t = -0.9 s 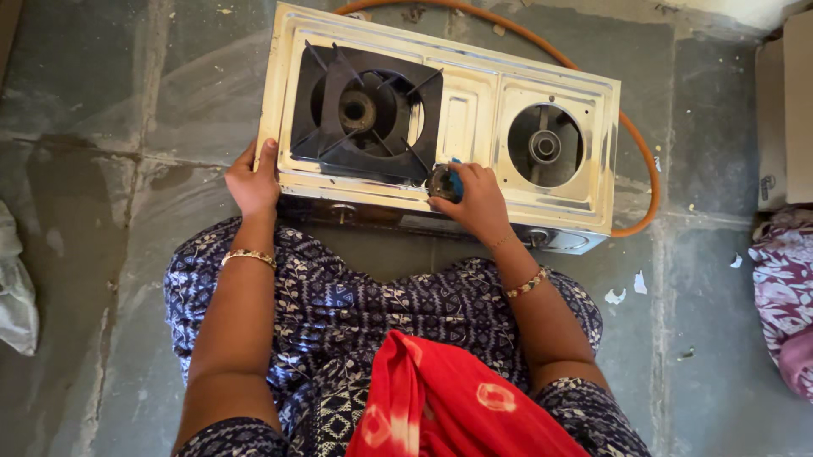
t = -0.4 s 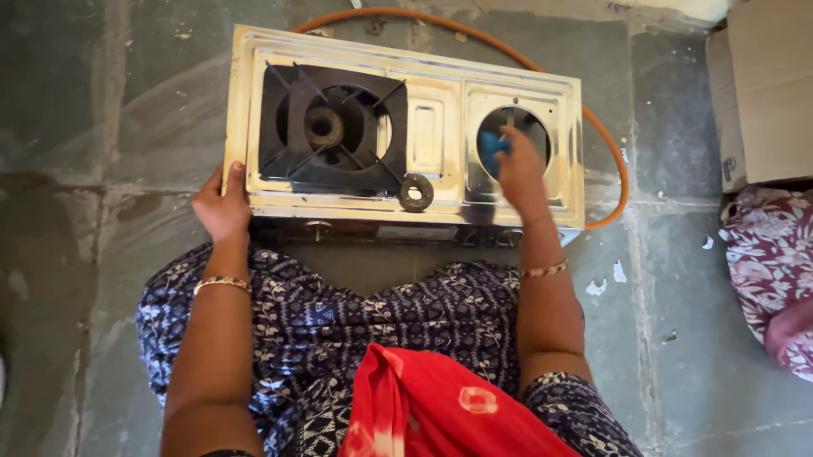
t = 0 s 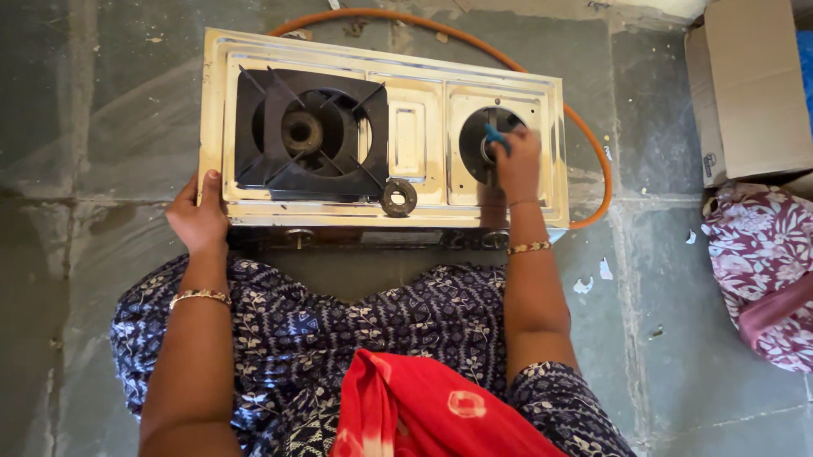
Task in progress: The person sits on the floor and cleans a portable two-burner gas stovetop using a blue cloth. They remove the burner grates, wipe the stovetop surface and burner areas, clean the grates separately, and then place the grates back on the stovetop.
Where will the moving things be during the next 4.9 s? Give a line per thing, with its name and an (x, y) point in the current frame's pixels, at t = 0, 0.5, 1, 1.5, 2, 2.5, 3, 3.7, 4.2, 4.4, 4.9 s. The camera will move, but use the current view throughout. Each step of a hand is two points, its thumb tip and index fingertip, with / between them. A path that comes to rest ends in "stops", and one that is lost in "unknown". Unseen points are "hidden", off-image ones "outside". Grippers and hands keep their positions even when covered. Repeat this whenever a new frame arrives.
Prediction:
blue cloth: (495, 137) (493, 137) (496, 132) (498, 128) (497, 113) (503, 81) (523, 111) (548, 147) (462, 170) (457, 124) (456, 140)
left hand: (214, 172)/(209, 169) (211, 172)/(210, 168) (212, 172)/(211, 170) (211, 171)/(211, 170) (216, 172)/(215, 169) (216, 170)/(211, 168) (214, 169)/(213, 169) (218, 165)/(224, 168) stops
right hand: (498, 145)/(504, 133) (502, 146)/(491, 142) (515, 156)/(511, 150) (500, 143)/(504, 129) (512, 120)/(506, 110) (499, 89)/(497, 70) (447, 57)/(464, 34) (538, 153)/(565, 135) (454, 173)/(470, 164) (452, 118)/(457, 134) (451, 140)/(458, 152)

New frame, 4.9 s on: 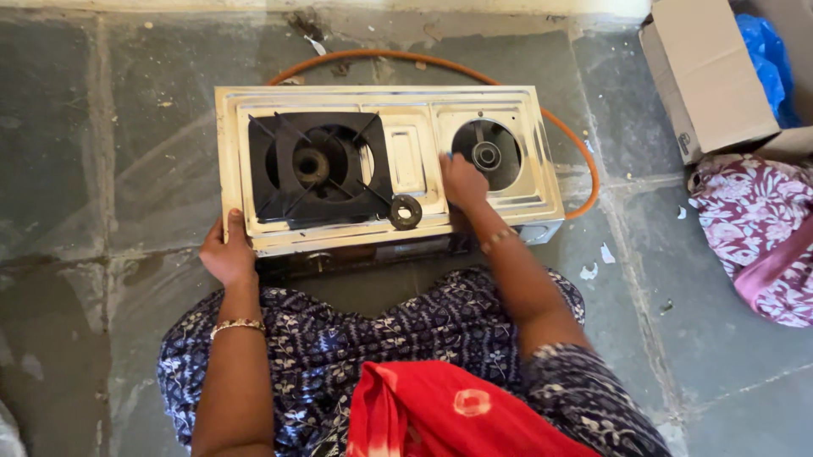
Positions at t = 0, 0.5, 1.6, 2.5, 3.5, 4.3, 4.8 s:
blue cloth: (448, 156) (517, 170) (419, 134) (556, 205) (526, 224) (537, 231) (470, 241)
left hand: (235, 211)/(235, 213) (235, 211)/(238, 210) (236, 209)/(237, 210) (249, 211)/(253, 212) (266, 207)/(269, 206) stops
right hand: (444, 157)/(452, 167) (514, 177)/(523, 154) (414, 142)/(429, 116) (549, 204)/(577, 194) (528, 232)/(541, 221) (512, 240)/(508, 230) (458, 249)/(474, 235)

